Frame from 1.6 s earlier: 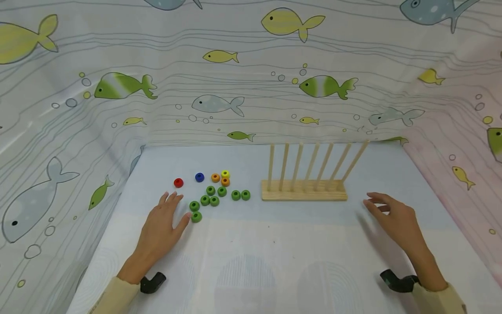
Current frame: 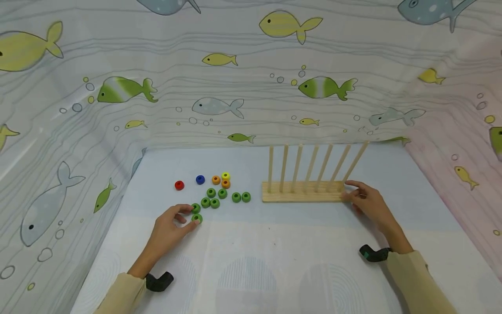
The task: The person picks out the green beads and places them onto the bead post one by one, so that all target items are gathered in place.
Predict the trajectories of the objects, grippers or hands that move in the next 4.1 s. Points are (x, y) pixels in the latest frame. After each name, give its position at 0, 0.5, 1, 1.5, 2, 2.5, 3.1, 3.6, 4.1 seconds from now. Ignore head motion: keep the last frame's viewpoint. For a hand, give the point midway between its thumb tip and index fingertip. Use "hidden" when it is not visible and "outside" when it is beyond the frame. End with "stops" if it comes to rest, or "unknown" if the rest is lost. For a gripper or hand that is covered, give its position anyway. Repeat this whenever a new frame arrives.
green wooden bead: (197, 218) (197, 218) (197, 217) (199, 217) (202, 212) (204, 209) (209, 208) (212, 206) (215, 202)
left hand: (190, 216) (191, 217) (192, 219) (194, 219) (197, 215) (199, 211) (205, 211) (207, 209) (211, 205)

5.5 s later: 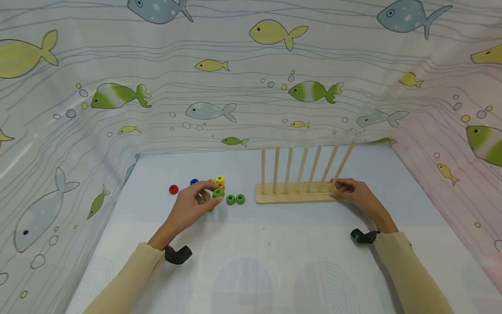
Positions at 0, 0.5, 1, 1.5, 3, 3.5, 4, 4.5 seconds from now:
green wooden bead: (219, 193) (223, 185) (226, 178) (230, 171) (255, 148) (266, 144) (276, 145) (278, 145)
left hand: (215, 195) (219, 188) (222, 179) (227, 172) (252, 149) (263, 145) (273, 144) (277, 145)

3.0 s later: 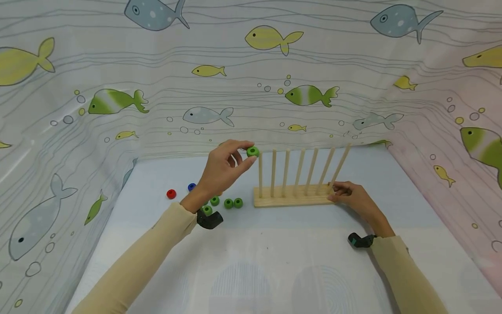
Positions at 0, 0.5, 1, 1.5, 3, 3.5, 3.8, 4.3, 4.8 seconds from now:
green wooden bead: (253, 152) (263, 148) (272, 148) (275, 149) (272, 193) stops
left hand: (249, 153) (260, 148) (269, 148) (274, 148) (244, 172) (233, 184) (223, 192) (208, 202) (197, 208)

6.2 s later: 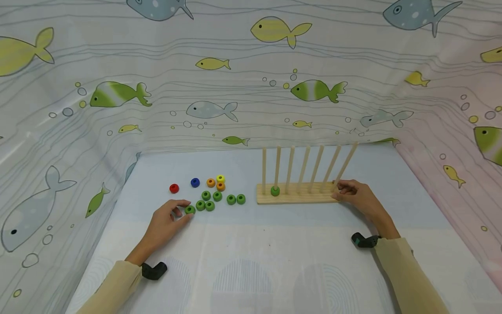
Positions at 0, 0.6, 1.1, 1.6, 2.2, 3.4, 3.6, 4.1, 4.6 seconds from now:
green wooden bead: (190, 210) (190, 210) (189, 208) (190, 205) (193, 202) (207, 193) (209, 195) (214, 189) (221, 187)
left hand: (185, 211) (185, 211) (185, 209) (185, 207) (189, 203) (202, 195) (205, 196) (210, 190) (216, 189)

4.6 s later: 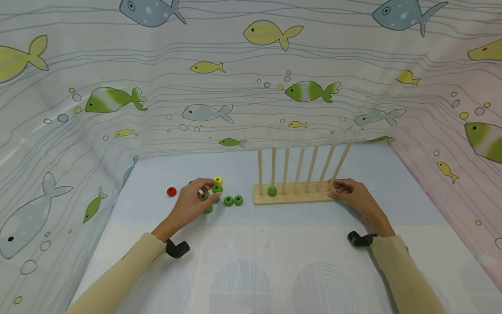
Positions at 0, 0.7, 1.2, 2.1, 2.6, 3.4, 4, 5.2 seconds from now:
green wooden bead: (217, 188) (226, 185) (232, 180) (238, 169) (241, 161) (247, 149) (257, 144) (274, 146)
left hand: (213, 190) (223, 186) (229, 182) (235, 170) (238, 162) (244, 150) (254, 144) (274, 146)

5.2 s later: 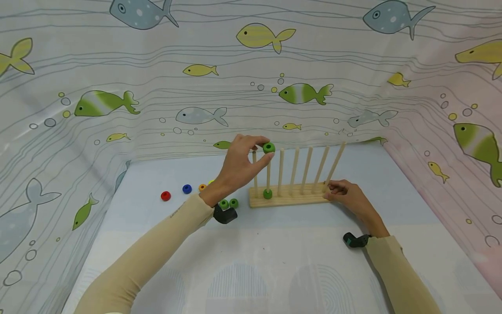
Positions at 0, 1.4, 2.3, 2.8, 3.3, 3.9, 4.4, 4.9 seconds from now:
green wooden bead: (268, 148) (268, 189) stops
left hand: (267, 148) (252, 155) (225, 180) (211, 189) (199, 193) (188, 202) (183, 206) (186, 211)

